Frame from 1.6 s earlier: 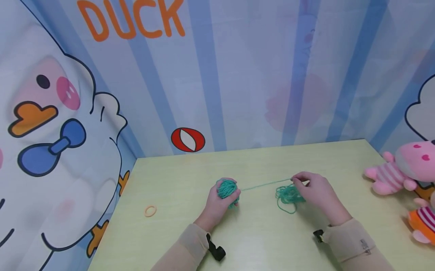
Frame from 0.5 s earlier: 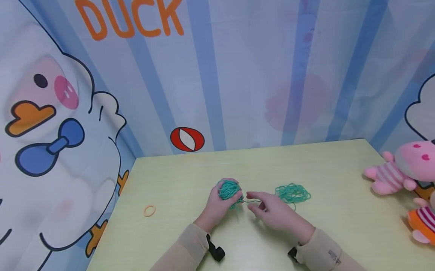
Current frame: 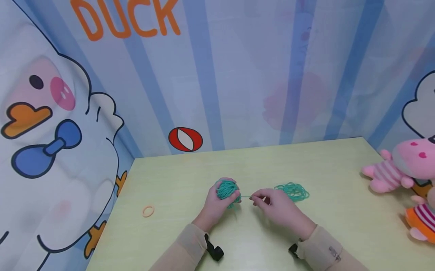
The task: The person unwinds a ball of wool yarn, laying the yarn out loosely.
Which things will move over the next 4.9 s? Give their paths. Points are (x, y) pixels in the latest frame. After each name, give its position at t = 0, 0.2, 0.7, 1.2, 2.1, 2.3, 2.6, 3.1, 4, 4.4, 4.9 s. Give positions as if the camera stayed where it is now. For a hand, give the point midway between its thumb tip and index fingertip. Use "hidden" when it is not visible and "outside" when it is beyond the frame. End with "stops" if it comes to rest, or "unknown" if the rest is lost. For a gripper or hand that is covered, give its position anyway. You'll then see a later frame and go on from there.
right hand: (249, 194) (255, 188) (278, 175) (294, 179) (245, 195) (248, 196) (263, 184) (290, 176) (262, 179) (243, 193) (251, 189)

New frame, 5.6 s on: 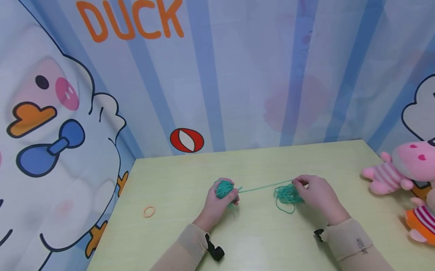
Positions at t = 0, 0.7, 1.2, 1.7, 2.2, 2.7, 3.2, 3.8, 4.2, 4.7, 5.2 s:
right hand: (287, 178) (256, 187) (249, 196) (272, 178) (291, 178) (293, 179) (251, 186) (255, 187) (272, 181) (291, 179) (293, 182)

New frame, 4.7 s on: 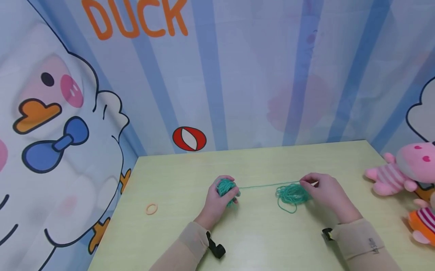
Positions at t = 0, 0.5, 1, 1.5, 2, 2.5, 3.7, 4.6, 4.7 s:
loose pile of teal yarn: (293, 194) (293, 194) (292, 192) (289, 186) (280, 179) (281, 183) stops
right hand: (293, 178) (295, 181) (285, 192) (280, 186) (274, 172) (274, 166) (269, 168) (288, 170) (290, 171)

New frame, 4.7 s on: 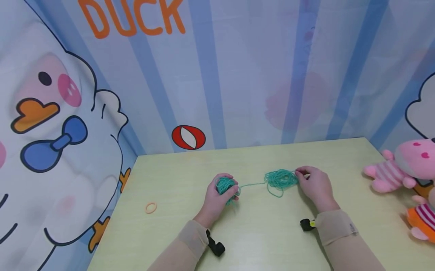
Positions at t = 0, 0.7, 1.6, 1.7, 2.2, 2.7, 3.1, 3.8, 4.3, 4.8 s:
right hand: (289, 169) (248, 174) (262, 168) (267, 167) (281, 164) (289, 168) (280, 162) (240, 188) (259, 173) (274, 166)

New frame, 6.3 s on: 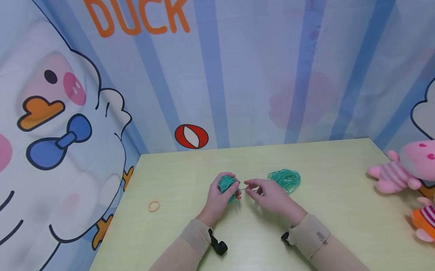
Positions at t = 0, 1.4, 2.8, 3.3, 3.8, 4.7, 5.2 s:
right hand: (243, 183) (294, 180) (246, 186) (275, 179) (294, 181) (246, 182) (244, 187)

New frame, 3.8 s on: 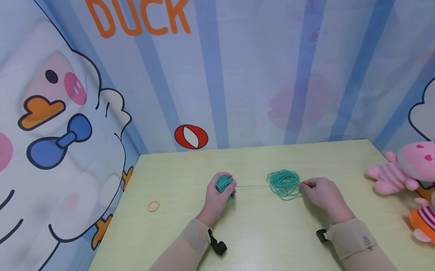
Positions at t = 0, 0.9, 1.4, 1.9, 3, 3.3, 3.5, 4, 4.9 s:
right hand: (293, 181) (246, 183) (244, 188) (273, 182) (288, 183) (260, 193) (255, 196) (272, 189) (281, 184)

